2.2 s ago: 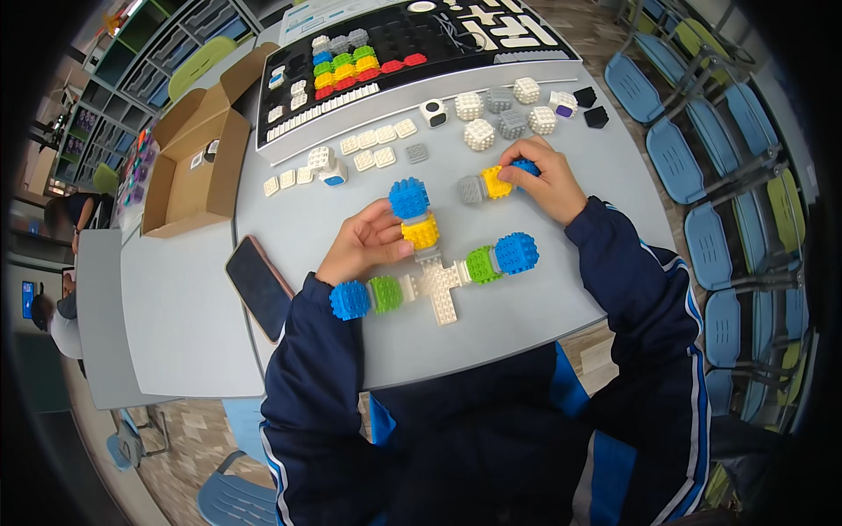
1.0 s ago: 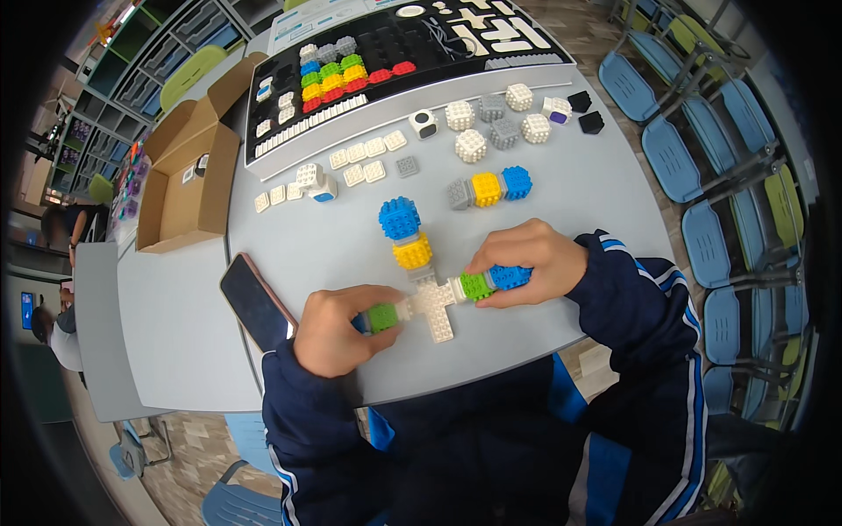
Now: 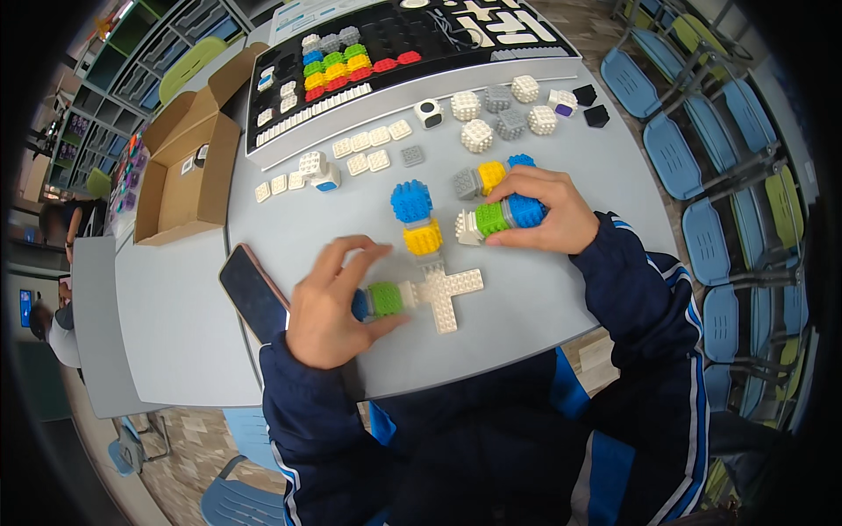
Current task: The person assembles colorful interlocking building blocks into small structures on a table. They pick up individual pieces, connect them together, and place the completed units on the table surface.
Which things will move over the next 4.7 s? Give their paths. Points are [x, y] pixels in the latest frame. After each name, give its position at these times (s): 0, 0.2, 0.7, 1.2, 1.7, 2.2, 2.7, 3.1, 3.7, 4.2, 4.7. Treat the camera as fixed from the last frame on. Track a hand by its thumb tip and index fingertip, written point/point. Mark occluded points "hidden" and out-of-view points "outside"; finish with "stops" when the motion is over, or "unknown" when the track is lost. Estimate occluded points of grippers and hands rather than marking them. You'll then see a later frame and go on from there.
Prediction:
white cross-shaped plate: [441, 289] [420, 280] [399, 261] [417, 267] [426, 296] [418, 277] [419, 278] [420, 276] [417, 277] [429, 284] [435, 290]
blue, green and white block unit: [383, 300] [357, 266] [346, 245] [349, 244] [373, 243] [409, 224] [411, 225] [413, 223] [432, 222] [483, 273] [490, 289]
blue, yellow and gray block unit: [420, 231] [413, 214] [403, 199] [413, 210] [453, 243] [471, 282] [474, 270] [477, 267] [505, 203] [486, 166] [434, 181]
left hand: [390, 314]/[389, 251] [362, 291]/[348, 217] [350, 262]/[348, 238] [398, 285]/[415, 259] [422, 320]/[430, 290] [432, 322]/[427, 304] [438, 318]/[434, 304] [441, 316]/[436, 305] [413, 315]/[423, 306] [400, 322]/[416, 317] [405, 322]/[420, 318]
right hand: [497, 241]/[495, 205] [500, 233]/[500, 196] [495, 240]/[484, 205] [481, 251]/[467, 236] [483, 262]/[471, 199] [470, 304]/[462, 265] [476, 293]/[470, 260] [476, 287]/[473, 254] [497, 228]/[517, 176] [482, 190]/[491, 149] [443, 203]/[434, 166]

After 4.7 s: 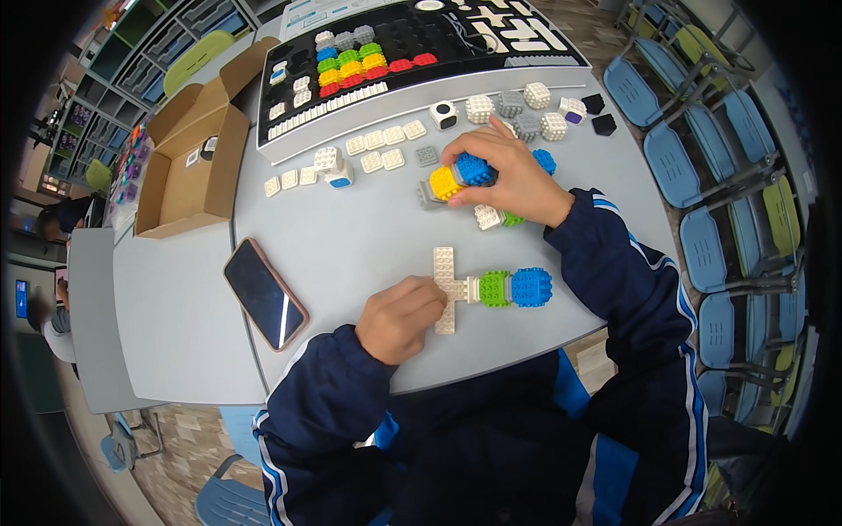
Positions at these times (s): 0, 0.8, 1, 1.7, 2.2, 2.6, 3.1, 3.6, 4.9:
white cross-shaped plate: [446, 288] [443, 285] [436, 282] [437, 277] [437, 277] [437, 277] [455, 297] [475, 318] [299, 225]
blue, green and white block unit: [500, 288] [495, 283] [485, 281] [491, 276] [491, 275] [492, 273] [474, 236] [430, 236] [436, 233]
blue, yellow and gray block unit: [450, 180] [437, 193] stops
left hand: [415, 319]/[431, 315] [421, 309]/[442, 294] [433, 306]/[443, 289] [447, 313]/[450, 292] [448, 314]/[450, 291] [448, 313]/[448, 295] [464, 339]/[460, 302] [473, 362]/[478, 324] [314, 253]/[302, 216]
right hand: [457, 202]/[450, 166] [504, 312]/[481, 256] [510, 314]/[482, 267] [493, 298]/[481, 279] [495, 296]/[480, 274] [495, 294]/[483, 266] [482, 268]/[465, 222] [444, 254]/[429, 216] [478, 223]/[472, 213]

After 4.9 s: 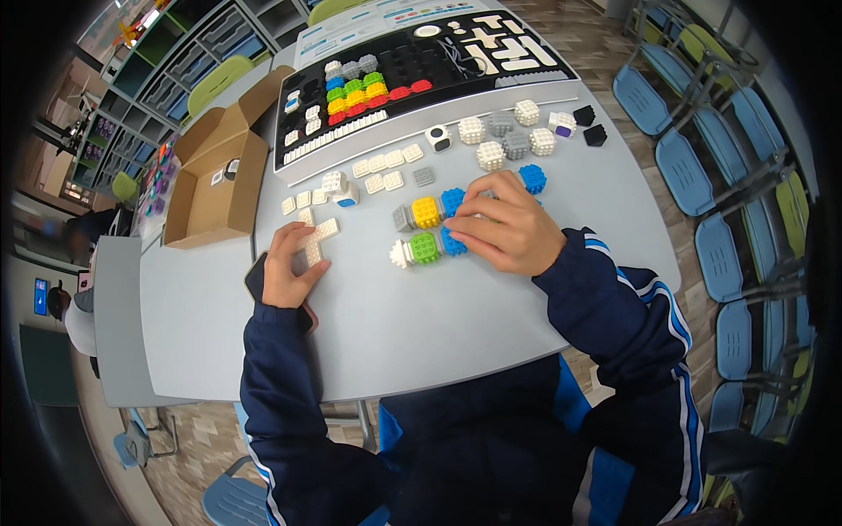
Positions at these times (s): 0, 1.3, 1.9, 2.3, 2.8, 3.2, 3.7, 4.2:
left hand: [325, 266]/[314, 233] [323, 190]/[320, 176] [321, 190]/[324, 176] [324, 187]/[325, 176] [327, 190]/[328, 172] [299, 203]/[302, 176] [307, 207]/[312, 186] [322, 208]/[320, 185]
right hand: [465, 237]/[457, 228] [469, 234]/[458, 222] [467, 230]/[460, 218] [437, 185]/[438, 174] [419, 164]/[416, 155] [403, 121]/[401, 102] [417, 120]/[409, 100] [429, 126]/[419, 105]

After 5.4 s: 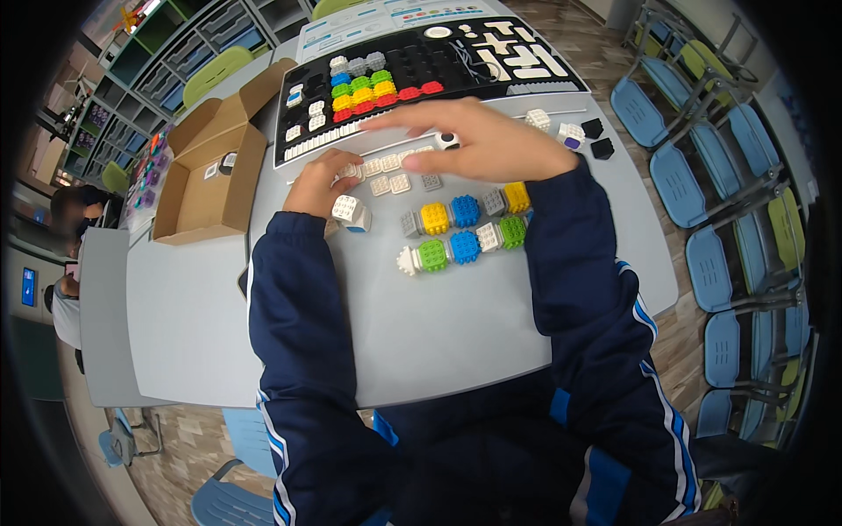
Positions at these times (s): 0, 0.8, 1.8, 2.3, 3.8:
white and blue joint block: [350, 213] [357, 214] [382, 238] stops
small white square plate: [372, 167] [372, 167] [393, 155] [395, 158] hidden
small white square plate: [389, 163] [389, 163] [389, 163] [415, 154] hidden
small white square plate: [404, 159] [404, 159] [404, 159] [423, 153] hidden
left hand: [354, 183]/[359, 163] [369, 177]/[368, 150] [386, 170]/[390, 145] [388, 175]/[394, 152] [415, 138]/[411, 105]
right hand: [408, 169]/[368, 129] [463, 124]/[438, 80] [460, 122]/[438, 87] [462, 123]/[442, 84] [397, 121]/[421, 69]

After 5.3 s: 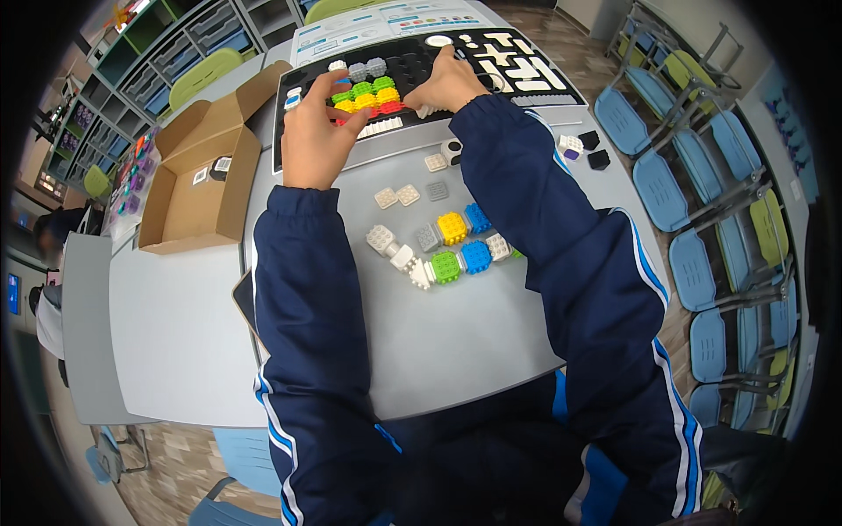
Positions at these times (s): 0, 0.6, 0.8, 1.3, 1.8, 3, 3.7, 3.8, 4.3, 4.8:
left hand: [365, 114]/[346, 75] [361, 112]/[343, 77] [364, 113]/[347, 82] [365, 119]/[349, 94] [356, 118]/[342, 99] [344, 124]/[332, 113] [348, 127]/[337, 116] stops
right hand: [410, 107]/[446, 64] [409, 105]/[440, 57] [411, 106]/[438, 59] [415, 106]/[432, 68] [441, 90]/[456, 72] [439, 108]/[445, 95] [435, 107]/[444, 101] [435, 105]/[446, 102] [449, 98]/[455, 95] [435, 96]/[442, 88]

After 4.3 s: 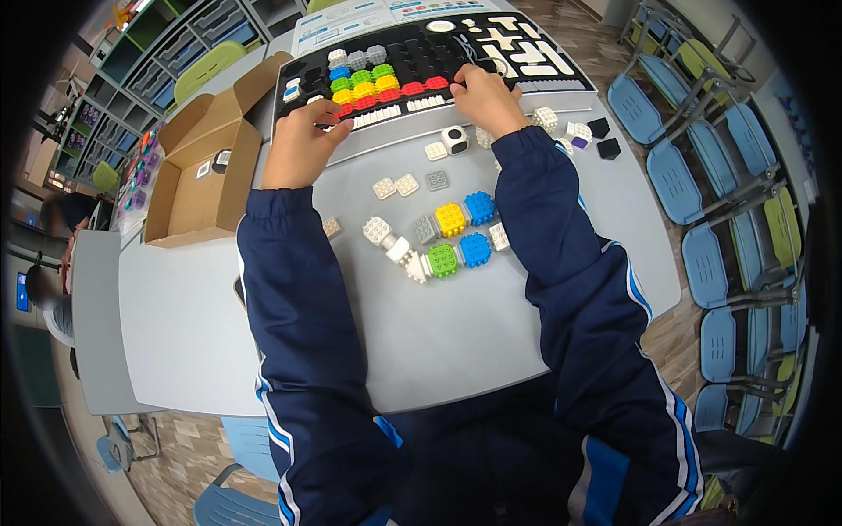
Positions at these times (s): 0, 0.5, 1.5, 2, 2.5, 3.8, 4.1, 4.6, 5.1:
small white square plate: [435, 151] [435, 151] [435, 151] [435, 151] [435, 151] [435, 151] [435, 151] [435, 148] [432, 106]
small white square plate: [384, 188] [384, 188] [386, 186] [384, 155] [388, 93] hidden hidden hidden hidden
left hand: [348, 124]/[336, 112] [348, 126]/[337, 114] [383, 199]/[376, 173] [390, 169]/[381, 151] [384, 106]/[367, 85] [224, 93]/[225, 89] [257, 93]/[257, 93] [332, 115]/[329, 102] [371, 144]/[403, 106]
right hand: [453, 89]/[460, 85] [438, 87]/[445, 78] [449, 84]/[446, 75] [403, 129]/[408, 117] [407, 93]/[405, 90] [438, 75]/[435, 71] [451, 129]/[452, 121] [445, 154]/[431, 132] [433, 118]/[438, 96]

